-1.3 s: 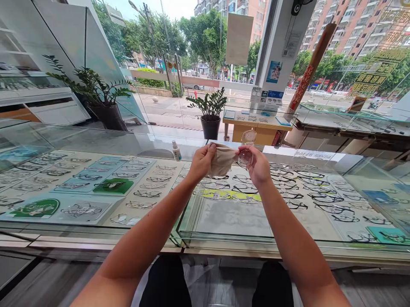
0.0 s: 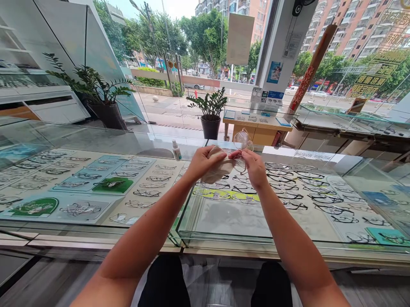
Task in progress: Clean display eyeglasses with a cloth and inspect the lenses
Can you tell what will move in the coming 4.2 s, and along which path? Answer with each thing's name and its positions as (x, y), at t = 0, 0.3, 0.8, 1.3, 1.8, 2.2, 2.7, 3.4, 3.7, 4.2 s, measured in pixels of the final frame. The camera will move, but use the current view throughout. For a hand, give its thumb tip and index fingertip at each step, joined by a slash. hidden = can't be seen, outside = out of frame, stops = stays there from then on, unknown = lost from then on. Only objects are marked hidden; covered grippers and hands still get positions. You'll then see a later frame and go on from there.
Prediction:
round clear-framed eyeglasses: (241, 149) (239, 151) (238, 153) (244, 150) (246, 149) (235, 155) (231, 155) (243, 148) stops
beige cleaning cloth: (217, 167) (216, 167) (215, 170) (216, 163) (221, 164) (222, 158) (223, 156) (232, 166) (233, 165) (230, 163)
left hand: (227, 154)/(220, 160) (224, 149)/(217, 155) (225, 151)/(217, 158) (216, 142)/(209, 154) (217, 143)/(217, 153) (216, 141)/(222, 140) (215, 141)/(222, 135) (229, 154)/(235, 145) (235, 161)/(238, 147) (230, 158)/(229, 142)
right hand: (241, 150)/(232, 157) (240, 151)/(229, 158) (238, 152)/(229, 161) (245, 150)/(235, 156) (248, 147)/(240, 152) (232, 154)/(223, 158) (230, 155)/(223, 160) (245, 147)/(237, 148) (243, 149)/(234, 147) (240, 150)/(232, 147)

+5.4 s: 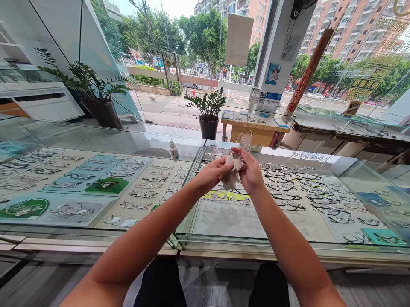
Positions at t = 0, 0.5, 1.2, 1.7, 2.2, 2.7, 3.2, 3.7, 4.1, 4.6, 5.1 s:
round clear-framed eyeglasses: (240, 150) (237, 153) (237, 152) (235, 154) stops
left hand: (234, 163)/(236, 166) (238, 170)/(240, 166) (234, 161)/(234, 168) (234, 159)/(232, 168) (235, 164)/(237, 169) (240, 173)/(238, 165) (239, 169)/(236, 167) (234, 159)/(232, 167) (234, 160)/(233, 164) (238, 171)/(238, 162) (237, 166)/(236, 164)
right hand: (242, 149)/(233, 149) (239, 150)/(230, 153) (239, 151)/(229, 153) (233, 154)/(225, 158) (236, 152)/(228, 158) (236, 153)/(229, 157) (235, 152)/(234, 156) (235, 156)/(234, 157) (233, 157)/(232, 158) (236, 154)/(234, 157) (235, 154)/(234, 156)

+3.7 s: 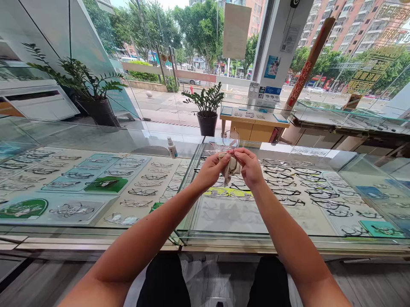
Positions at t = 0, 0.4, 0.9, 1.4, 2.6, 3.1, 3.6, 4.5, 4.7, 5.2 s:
round clear-framed eyeglasses: (231, 149) (230, 149) (232, 150) (231, 149) (230, 149) (227, 150) (231, 150) (231, 150) (232, 151) (242, 146)
beige cleaning cloth: (228, 167) (227, 166) (228, 167) (227, 166) (228, 166) (226, 165) (227, 165) (227, 166) (223, 166) (223, 160)
left hand: (233, 155)/(232, 163) (233, 157)/(233, 161) (238, 168)/(237, 158) (237, 163)/(236, 161) (233, 155)/(233, 160) (235, 159)/(233, 158) (239, 168)/(236, 158) (238, 167)/(237, 161) (234, 157)/(231, 160) (219, 143)/(220, 155)
right hand: (234, 153)/(233, 153) (232, 154)/(231, 155) (235, 151)/(234, 153) (234, 150)/(233, 153) (234, 151)/(229, 155) (233, 151)/(227, 154) (233, 149)/(232, 153) (234, 149)/(232, 153) (230, 152)/(226, 153) (242, 145)/(240, 149)

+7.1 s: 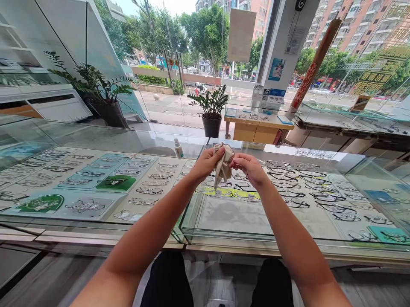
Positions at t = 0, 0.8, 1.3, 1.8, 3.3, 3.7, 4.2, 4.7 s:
left hand: (227, 148)/(227, 160) (229, 148)/(225, 161) (227, 147)/(233, 152) (230, 152)/(235, 152) (224, 144)/(221, 158) (232, 156)/(228, 152) (230, 152)/(230, 154) (221, 142)/(225, 155)
right hand: (232, 159)/(233, 166) (226, 162)/(231, 170) (230, 158)/(233, 165) (233, 157)/(234, 163) (223, 165)/(222, 169) (229, 162)/(227, 164) (231, 159)/(231, 163) (226, 161)/(226, 166)

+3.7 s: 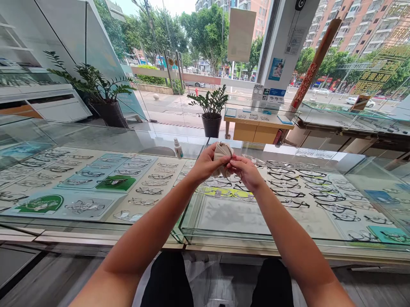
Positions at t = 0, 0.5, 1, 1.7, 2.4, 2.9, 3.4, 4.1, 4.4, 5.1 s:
round clear-framed eyeglasses: (230, 161) (232, 161) (228, 161) (238, 157) (238, 154) (249, 75) (243, 86) (247, 97) (248, 99) (253, 100)
beige cleaning cloth: (222, 158) (222, 163) (220, 163) (216, 151) (213, 152) (194, 82) (192, 94) (203, 103) (207, 106) (208, 106)
left hand: (232, 157)/(228, 153) (230, 152)/(230, 154) (221, 142)/(224, 156) (235, 162)/(226, 138) (235, 160)/(221, 144) (242, 96)/(203, 59) (237, 105)/(204, 75) (235, 113)/(219, 88) (239, 113)/(223, 93) (240, 114)/(227, 89)
right hand: (229, 162)/(227, 164) (231, 160)/(231, 163) (226, 161)/(226, 166) (241, 154)/(241, 161) (253, 149)/(246, 149) (271, 101)/(293, 57) (258, 115)/(280, 84) (260, 115)/(273, 92) (260, 115)/(271, 95) (265, 117)/(274, 97)

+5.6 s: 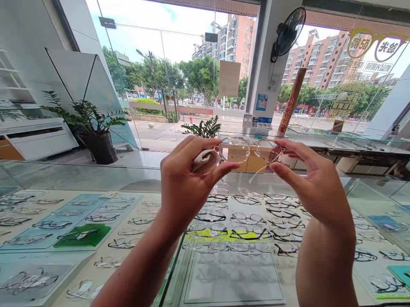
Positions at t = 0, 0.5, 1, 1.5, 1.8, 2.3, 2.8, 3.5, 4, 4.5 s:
round clear-framed eyeglasses: (252, 149) (253, 150) (245, 149) (244, 149) (245, 148) (247, 138) (243, 138) (239, 140) (240, 139) (243, 142)
beige cleaning cloth: (206, 160) (206, 162) (198, 156) (197, 156) (196, 157) (198, 155) (204, 158) (202, 154) (201, 155) (201, 158)
left hand: (241, 166)/(226, 146) (241, 166)/(227, 146) (230, 164)/(217, 146) (227, 164)/(217, 147) (229, 161)/(214, 144) (229, 154)/(214, 130) (231, 151)/(209, 129) (231, 151)/(209, 129) (229, 153)/(207, 126) (231, 155)/(209, 129)
right hand: (269, 163)/(273, 141) (269, 164)/(273, 142) (261, 164)/(271, 142) (259, 164)/(269, 143) (261, 163)/(267, 140) (265, 157)/(274, 128) (259, 155)/(268, 126) (259, 160)/(268, 129) (259, 160)/(272, 128) (280, 148)/(271, 136)

